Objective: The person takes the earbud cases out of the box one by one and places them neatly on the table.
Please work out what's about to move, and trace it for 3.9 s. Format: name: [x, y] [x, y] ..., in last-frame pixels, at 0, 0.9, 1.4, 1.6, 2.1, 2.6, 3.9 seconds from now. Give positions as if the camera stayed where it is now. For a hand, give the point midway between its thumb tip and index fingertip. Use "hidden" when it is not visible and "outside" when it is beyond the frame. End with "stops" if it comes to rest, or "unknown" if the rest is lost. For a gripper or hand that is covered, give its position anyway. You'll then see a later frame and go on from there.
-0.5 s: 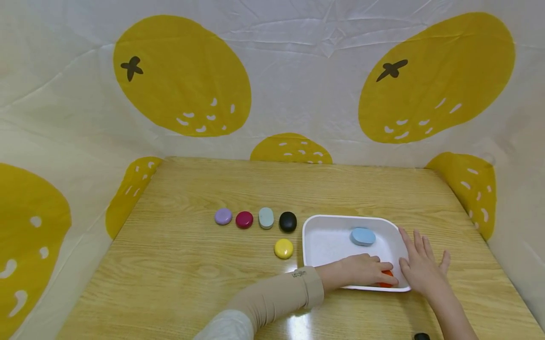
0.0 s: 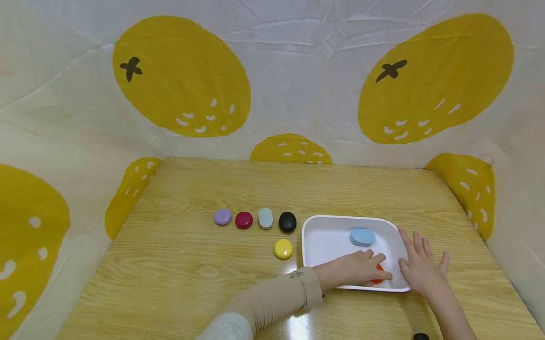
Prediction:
round orange earbud case: [376, 274] [315, 233] [273, 233] [265, 237] [262, 244] stops
left hand: [385, 286] [323, 241] [279, 239] [270, 243] [268, 249] [269, 246] [375, 231]

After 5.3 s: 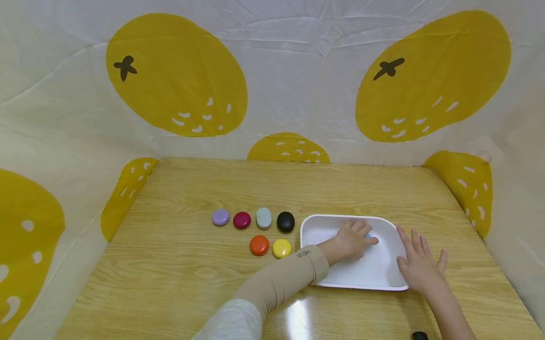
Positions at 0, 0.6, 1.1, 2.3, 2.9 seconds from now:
light blue oval earbud case: [364, 238] [365, 242] [368, 234] [256, 224] [237, 243]
left hand: [372, 251] [369, 251] [376, 245] [263, 235] [241, 248]

